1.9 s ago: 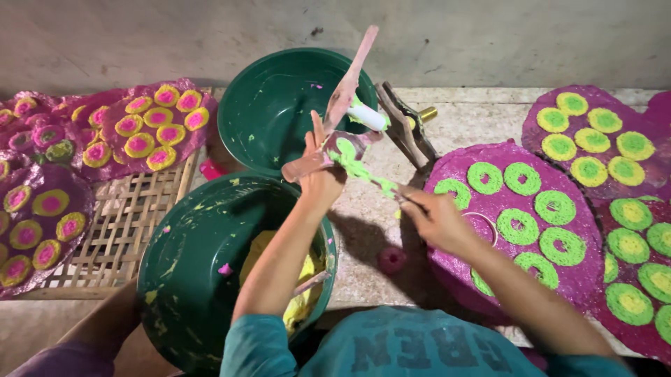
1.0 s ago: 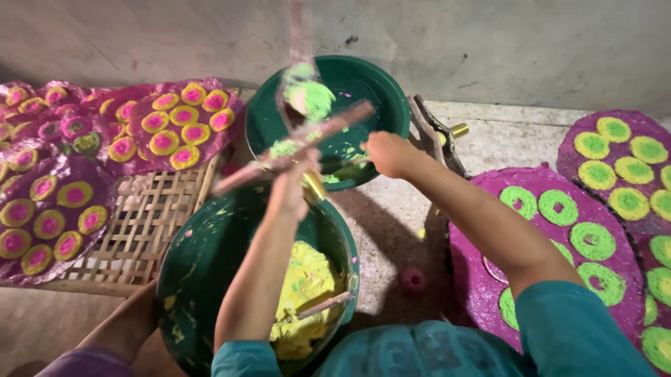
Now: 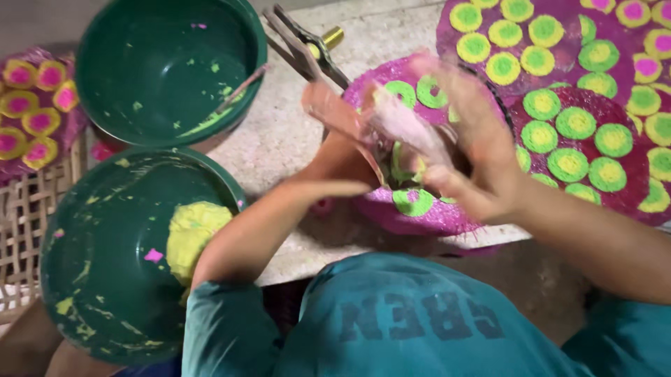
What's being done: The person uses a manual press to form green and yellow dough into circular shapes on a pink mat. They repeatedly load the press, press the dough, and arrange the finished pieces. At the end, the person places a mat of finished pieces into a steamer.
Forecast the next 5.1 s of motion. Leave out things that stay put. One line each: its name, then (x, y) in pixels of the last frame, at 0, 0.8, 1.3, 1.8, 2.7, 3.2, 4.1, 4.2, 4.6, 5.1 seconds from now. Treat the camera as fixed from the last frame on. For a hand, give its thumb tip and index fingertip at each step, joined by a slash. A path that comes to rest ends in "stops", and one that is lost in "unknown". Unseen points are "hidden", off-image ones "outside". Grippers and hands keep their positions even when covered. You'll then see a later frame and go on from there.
wooden press with green dough: (393, 141) (404, 131) (402, 131) (379, 136) (504, 119) (424, 114) (266, 161) (260, 154) stops
dark wooden press with yellow dough: (309, 50) (309, 50) (309, 50) (309, 50) (309, 50) (309, 50) (309, 50) (295, 42) (294, 10) (388, 141)
thin ring mold: (380, 160) (380, 160) (380, 160) (380, 160) (381, 159) (277, 200) (262, 207) stops
left hand: (409, 163)/(410, 121) (304, 95)/(326, 93) (317, 102)/(333, 100) (291, 101)/(310, 102) (400, 176)/(364, 136) (311, 201)/(261, 183) (280, 208)/(273, 194) (278, 209)/(269, 195) (272, 190)/(251, 172) (273, 80)/(326, 56)
right hand: (426, 189)/(419, 134) (456, 138)/(460, 181) (444, 140)/(464, 175) (417, 149)/(433, 177) (559, 159)/(502, 158) (445, 153)/(433, 167) (305, 127)/(308, 83) (299, 84)/(315, 36) (292, 39)/(314, 33) (434, 137)/(426, 182)

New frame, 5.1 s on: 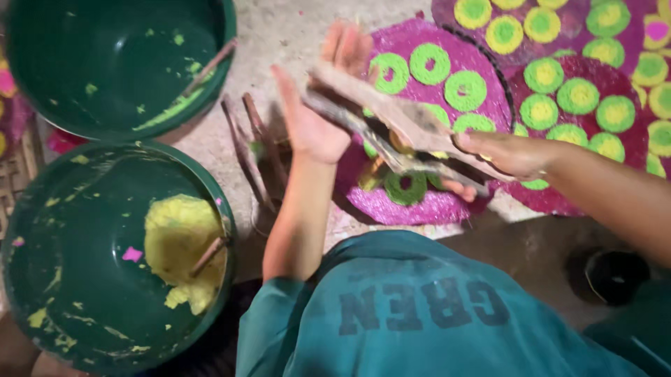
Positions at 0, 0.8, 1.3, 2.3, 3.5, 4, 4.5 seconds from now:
dark wooden press with yellow dough: (404, 136) (432, 147) (400, 122) (361, 75) (398, 26) outside (474, 297)
pink mat with green dough rings: (421, 124) (421, 124) (421, 124) (421, 124) (421, 124) (417, 128) (403, 113)
left hand: (274, 73)/(335, 42) (342, 88)/(372, 106) (311, 66)/(338, 82) (262, 34)/(289, 46) outside/(378, 17) (391, 66)/(384, 7) (448, 275)/(464, 258)
right hand: (455, 131)/(443, 177) (469, 159)/(471, 178) (437, 130)/(432, 134) (397, 81)/(404, 90) (443, 38)/(444, 43) (478, 43)/(478, 38) (540, 296)/(521, 244)

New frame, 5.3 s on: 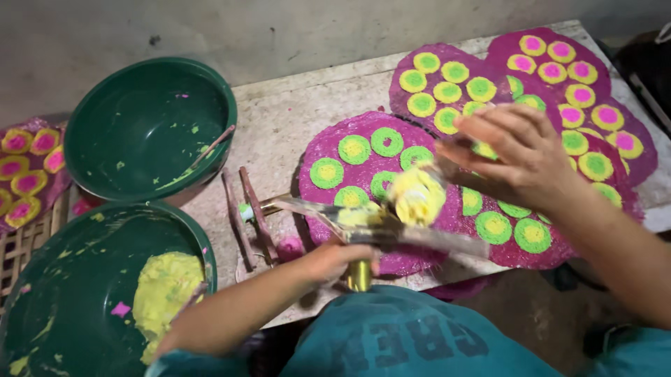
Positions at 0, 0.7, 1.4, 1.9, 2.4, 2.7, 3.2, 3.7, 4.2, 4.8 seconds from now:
dark wooden press with yellow dough: (388, 215) (293, 198) (37, 280) (48, 288) (58, 292) (53, 281) (145, 257) (262, 215) (260, 206) (258, 205)
wooden spatula with yellow dough: (192, 301) (192, 301) (192, 301) (191, 297) (196, 297) (199, 297) (245, 225) (294, 209) (308, 199) (306, 197)
left hand: (373, 254)/(378, 259) (310, 219)/(302, 202) (116, 269)/(87, 262) (100, 272)/(65, 271) (99, 269)/(60, 271) (98, 267)/(56, 271) (167, 242)/(115, 229) (276, 217)/(267, 192) (282, 208)/(264, 163) (279, 204)/(251, 172)
right hand: (451, 167)/(451, 149) (387, 193)/(358, 171) (211, 245)/(148, 244) (193, 297)/(192, 292) (175, 289)/(156, 307) (211, 284)/(196, 303) (272, 210)/(259, 212) (332, 210)/(310, 205) (355, 198)/(343, 189) (351, 192)/(317, 188)

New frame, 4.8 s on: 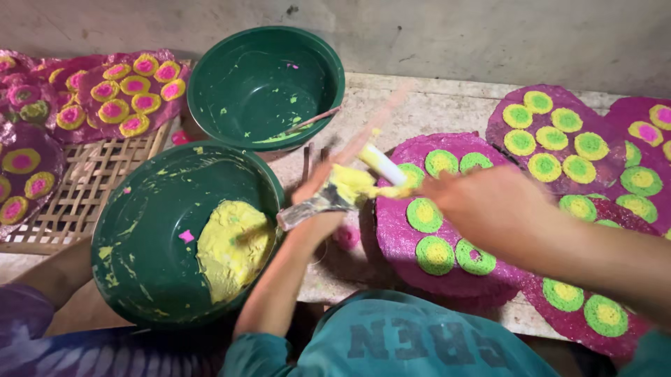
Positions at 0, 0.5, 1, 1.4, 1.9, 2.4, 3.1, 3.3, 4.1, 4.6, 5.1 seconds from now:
dark wooden press with yellow dough: (346, 183) (354, 176) (331, 144) (342, 145) (283, 141) (332, 213) (458, 243) (468, 224) (503, 216) (469, 211) (461, 208)
wooden spatula with yellow dough: (396, 192) (391, 192) (369, 208) (379, 188) (398, 169) (243, 224) stops
pink mat with green dough rings: (456, 215) (456, 215) (456, 215) (456, 215) (456, 215) (456, 215) (456, 215) (456, 215) (446, 200) (449, 174) (449, 174)
left hand: (365, 189)/(351, 151) (360, 177)/(347, 146) (341, 157)/(328, 125) (349, 152)/(308, 111) (305, 156)/(282, 118) (335, 263)/(358, 239) (454, 272)/(473, 249) (445, 241)/(449, 208) (387, 162)/(380, 138) (407, 145)/(422, 152) (404, 140)/(420, 149)
right hand: (457, 203)/(420, 188) (426, 205)/(411, 185) (403, 231)/(394, 202) (399, 219)/(394, 195) (421, 206)/(404, 189) (352, 182)/(326, 177) (490, 273)/(509, 210) (514, 290)/(483, 249) (556, 261)/(510, 248) (514, 230)/(496, 258) (505, 238)/(494, 263)

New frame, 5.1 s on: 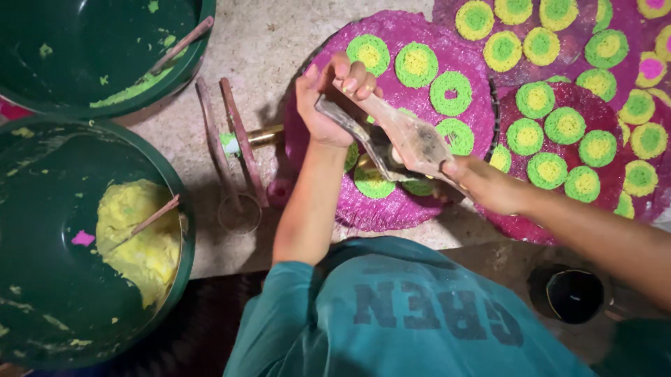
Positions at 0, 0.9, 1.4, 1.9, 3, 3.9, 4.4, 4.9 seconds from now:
dark wooden press with yellow dough: (404, 141) (418, 117) (437, 137) (455, 123) (455, 70) outside outside outside
left hand: (315, 68)/(339, 78) (333, 22)/(362, 44) (365, 57)/(387, 75) (389, 26)/(409, 44) outside (240, 131)/(250, 128) (277, 154)/(259, 132) (295, 148)/(292, 125)
right hand: (454, 161)/(443, 185) (464, 140)/(459, 167) (490, 162)/(478, 187) (513, 143)/(490, 172) (507, 88)/(498, 110) outside outside (468, 87)/(471, 75)

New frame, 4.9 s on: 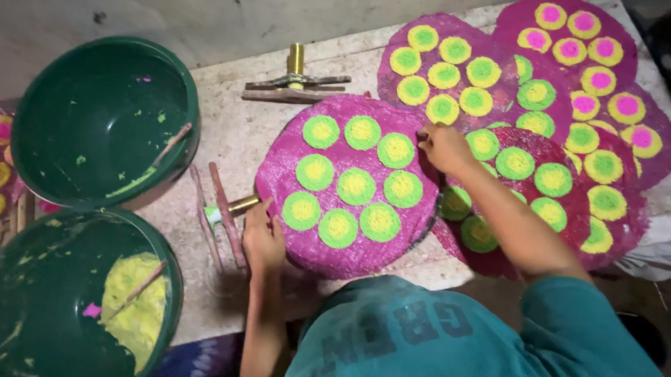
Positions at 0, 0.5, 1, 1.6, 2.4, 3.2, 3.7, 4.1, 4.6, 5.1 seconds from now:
pink mat with green dough rings: (348, 184) (357, 192) (366, 183) (351, 171) (607, 143) (580, 153) stops
left hand: (274, 216)/(269, 196) (280, 221)/(270, 202) (291, 203)/(285, 172) (276, 186)/(271, 156) (583, 114)/(602, 80) (514, 172)/(518, 155) outside outside outside outside
right hand: (421, 144)/(422, 134) (425, 140)/(431, 134) (438, 128)/(441, 127) (449, 149)/(453, 145) outside outside outside outside outside outside

